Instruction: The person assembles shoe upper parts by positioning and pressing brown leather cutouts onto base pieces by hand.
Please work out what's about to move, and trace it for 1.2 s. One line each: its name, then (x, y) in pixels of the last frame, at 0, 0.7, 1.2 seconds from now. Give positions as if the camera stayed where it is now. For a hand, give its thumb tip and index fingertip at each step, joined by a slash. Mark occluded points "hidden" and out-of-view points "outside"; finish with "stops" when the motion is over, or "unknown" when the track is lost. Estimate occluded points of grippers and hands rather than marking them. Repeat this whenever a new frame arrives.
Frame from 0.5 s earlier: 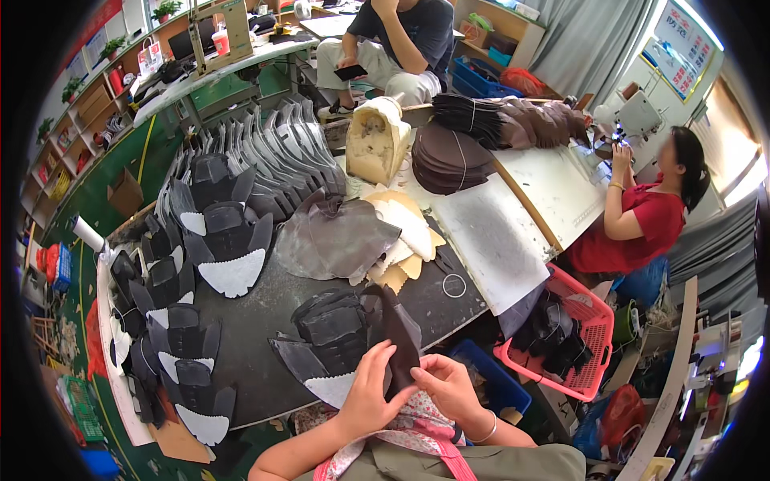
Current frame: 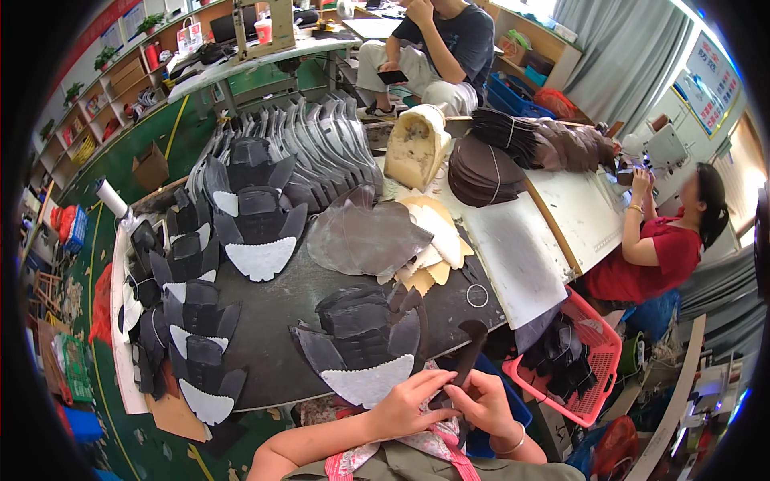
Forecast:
dark brown leather cutout: (462, 364) (393, 390) (395, 385)
left hand: (451, 409)/(456, 374) (379, 364)/(382, 353) (388, 362)/(390, 351)
right hand: (446, 391)/(458, 398) (389, 363)/(387, 367) (397, 358)/(400, 357)

